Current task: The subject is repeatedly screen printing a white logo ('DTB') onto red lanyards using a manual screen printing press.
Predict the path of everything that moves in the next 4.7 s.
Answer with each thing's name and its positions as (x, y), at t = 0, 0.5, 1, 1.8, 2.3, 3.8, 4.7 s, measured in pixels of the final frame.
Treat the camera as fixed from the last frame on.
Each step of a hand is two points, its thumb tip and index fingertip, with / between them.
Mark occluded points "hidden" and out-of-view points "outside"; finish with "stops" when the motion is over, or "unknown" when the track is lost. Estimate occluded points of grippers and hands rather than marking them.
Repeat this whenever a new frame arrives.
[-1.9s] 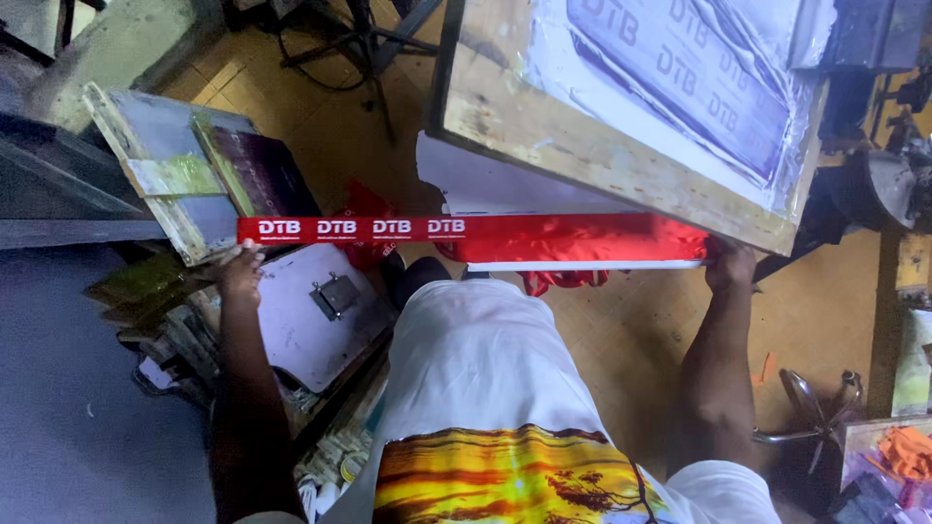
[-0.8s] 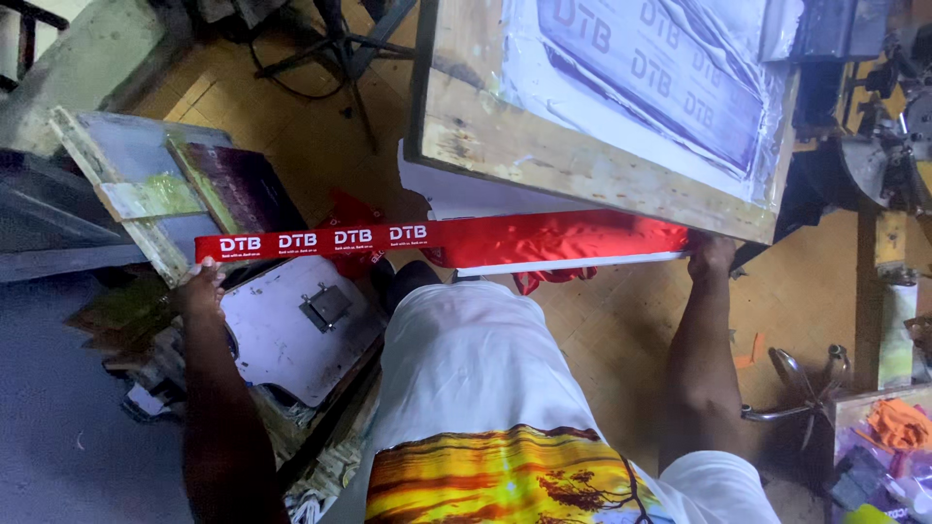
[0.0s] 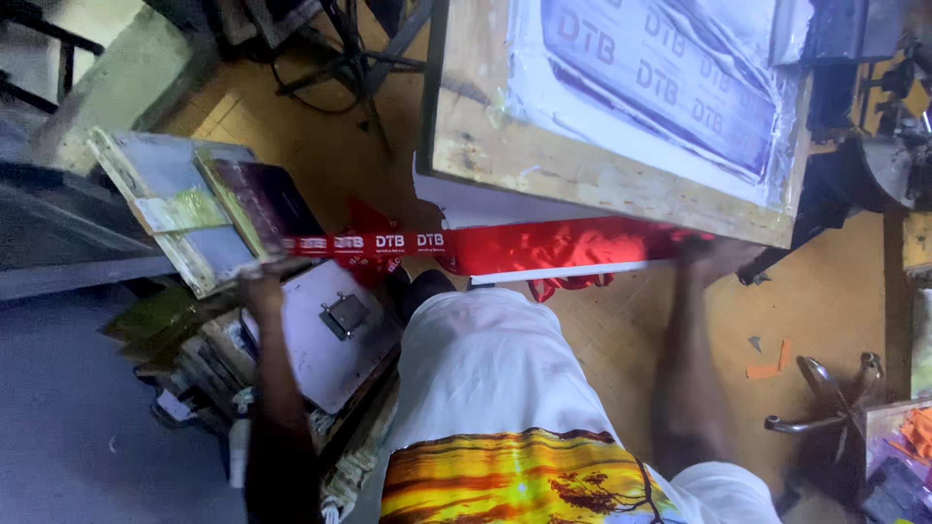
wooden screen printing frame: (629, 80) (629, 80) (629, 80) (629, 80) (629, 80) (600, 199) (542, 208)
gray squeegee: (830, 32) (830, 32) (830, 32) (830, 32) (830, 32) (830, 32) (655, 165)
red lanyard ribbon: (481, 239) (541, 243) (545, 232) (555, 244) (579, 242) hidden hidden
left hand: (266, 257)/(267, 269) (530, 284)/(515, 232) (513, 262)/(479, 218) (521, 272)/(485, 226) (514, 258)/(478, 214) (385, 259)/(391, 234) (407, 242)/(405, 253)
right hand: (654, 226)/(667, 212) (517, 270)/(525, 246) (660, 232)/(645, 232) (649, 236)/(685, 225) (519, 286)/(527, 260) (602, 376)/(608, 363) (648, 164)/(672, 156)

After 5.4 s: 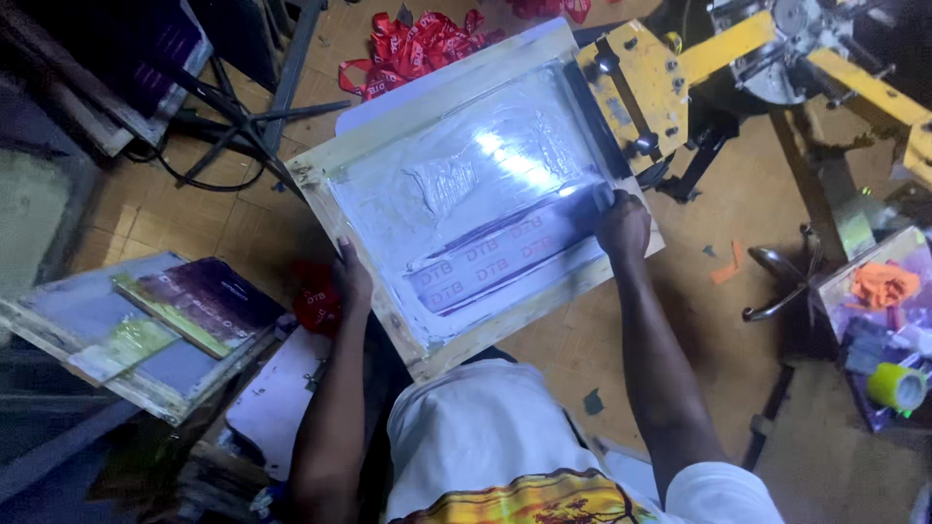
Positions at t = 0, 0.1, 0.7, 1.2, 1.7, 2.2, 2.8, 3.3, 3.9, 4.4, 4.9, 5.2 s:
wooden screen printing frame: (473, 196) (473, 201) (460, 200) (469, 197) (463, 196) (473, 199) (460, 197) (452, 204) (466, 202) (471, 206) (490, 255) (481, 239)
gray squeegee: (590, 207) (578, 216) (441, 281) (569, 230) (425, 304) (587, 202) (389, 310) (514, 197) (554, 137) (564, 132) hidden hidden
left hand: (344, 243)/(343, 252) (345, 246)/(344, 253) (336, 234)/(341, 249) (342, 242)/(341, 258) (337, 233)/(337, 250) (347, 251)/(350, 261) (339, 232)/(344, 247) (336, 237)/(353, 260) (364, 310)/(371, 309) (374, 348)/(401, 336) (375, 310)/(402, 338) (360, 325)/(374, 335)
right hand: (601, 212)/(607, 207) (585, 216)/(594, 211) (465, 282)/(474, 276) (583, 237)/(586, 232) (443, 315)/(448, 297) (600, 205)/(610, 195) (404, 318)/(419, 296) (521, 199)/(536, 186) (561, 125)/(582, 118) (461, 337)/(462, 325) (486, 512)/(490, 492) (458, 510)/(483, 468)

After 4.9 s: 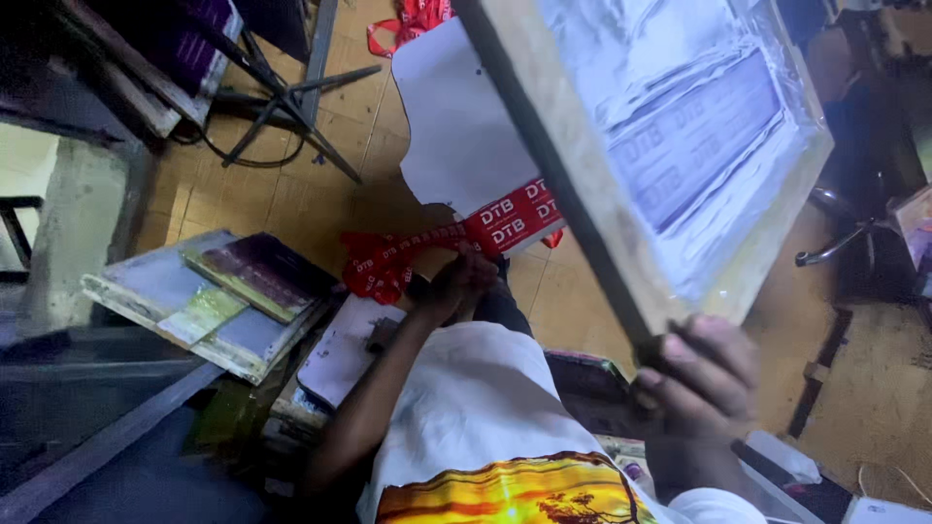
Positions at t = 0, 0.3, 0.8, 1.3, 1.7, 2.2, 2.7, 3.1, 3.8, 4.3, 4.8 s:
wooden screen printing frame: (663, 124) (665, 100) (652, 45) (773, 14) stops
red lanyard ribbon: (517, 229) (517, 229) (517, 229) (517, 229) (634, 179) (652, 185) (696, 192) (595, 222) (600, 221) (612, 206) (558, 223)
left hand: (464, 244)/(488, 273) (442, 265)/(454, 275) (467, 250)/(471, 256) (486, 259)/(498, 263) (495, 262)/(493, 260) (510, 249)/(501, 246) (457, 284)/(450, 285) (396, 308)/(397, 305) (419, 278)/(418, 274) (413, 292)/(406, 292) (367, 329)/(361, 334)
right hand: (639, 392)/(638, 376) (630, 379)/(654, 339) (626, 284)/(630, 265) (690, 158)/(694, 165) (737, 118)/(713, 126) (764, 126)/(757, 137) (861, 113)/(872, 90) (757, 140)/(760, 139) (735, 142)/(729, 139) (772, 121)/(762, 125) (721, 121)/(725, 123)

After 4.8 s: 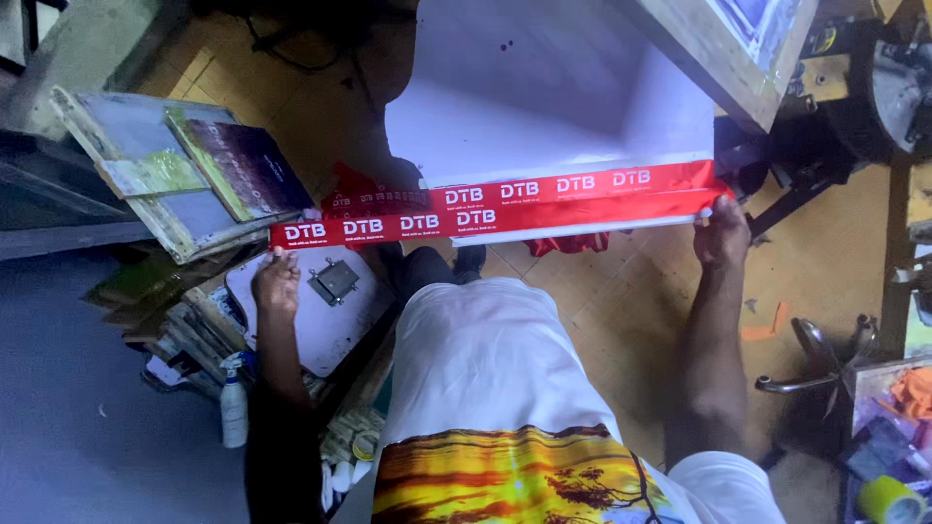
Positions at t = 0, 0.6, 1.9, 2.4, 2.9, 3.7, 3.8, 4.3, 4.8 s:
red lanyard ribbon: (498, 217) (455, 238) (457, 240) (454, 245) (438, 260) (528, 261) (520, 260) (533, 240) (551, 230)
left hand: (287, 248)/(279, 251) (286, 249)/(282, 249) (279, 237)/(277, 240) (285, 206)/(283, 210) (304, 205)/(300, 207) (303, 245)/(297, 242) (295, 255)/(290, 252) (287, 273)/(280, 274) (289, 269)/(280, 267)
right hand: (722, 196)/(725, 201) (653, 218)/(647, 213) (654, 233)/(652, 230) (642, 242)/(636, 246) (587, 296)/(585, 302) (773, 278)/(760, 270) (766, 264)/(759, 256) (769, 226)/(768, 216) (795, 219)/(776, 181)

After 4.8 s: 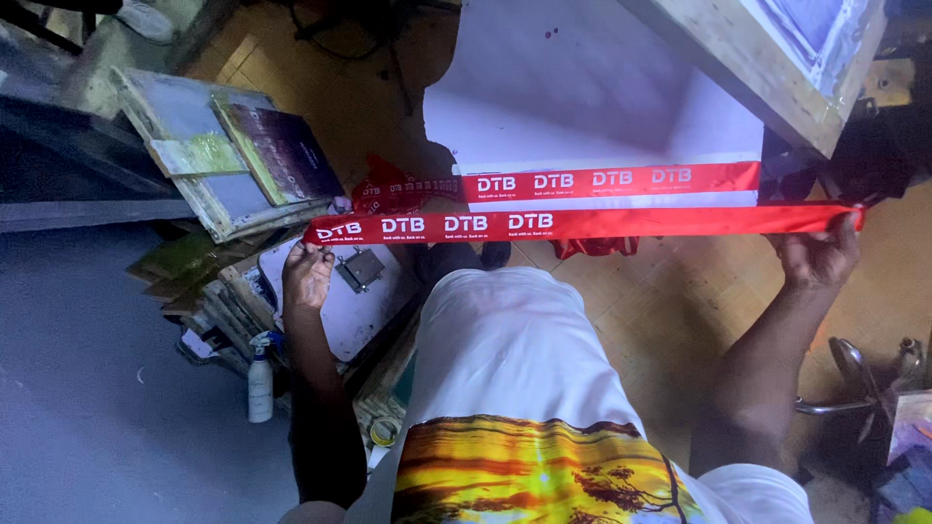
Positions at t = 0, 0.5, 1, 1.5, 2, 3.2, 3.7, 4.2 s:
red lanyard ribbon: (580, 223) (549, 216) (510, 208) (503, 210) stops
left hand: (317, 248)/(308, 246) (287, 239)/(285, 241) (247, 233)/(245, 239) (248, 230)/(250, 231) (246, 229)/(240, 229) (255, 225)/(254, 226) stops
right hand: (846, 219)/(826, 180) (806, 199)/(796, 199) (754, 188)/(750, 202) (748, 191)/(754, 194) (759, 191)/(763, 210) (753, 192)/(759, 197) stops

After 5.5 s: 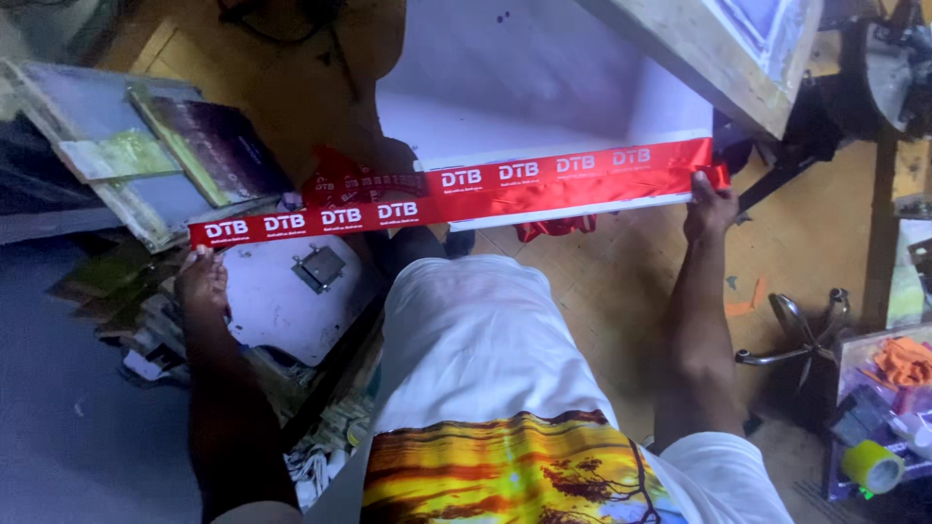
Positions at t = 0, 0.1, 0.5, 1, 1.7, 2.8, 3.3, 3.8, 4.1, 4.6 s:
red lanyard ribbon: (454, 207) (453, 206) (461, 206) (542, 200) stops
left hand: (206, 240)/(203, 248) (205, 241)/(200, 250) (212, 238)/(218, 253) (469, 254)/(479, 221) (401, 177)/(416, 189) (397, 175)/(393, 185) (371, 172)/(401, 178) (383, 161)/(390, 174) (390, 171)/(375, 168) (381, 177)/(414, 179)
right hand: (694, 167)/(705, 180) (698, 167)/(713, 193) (527, 220)/(549, 188) (555, 232)/(575, 191) (717, 142)/(703, 151) (742, 157)/(742, 151) (722, 179)/(722, 159) (732, 196)/(737, 178) (723, 188)/(721, 175) (729, 192)/(729, 180)

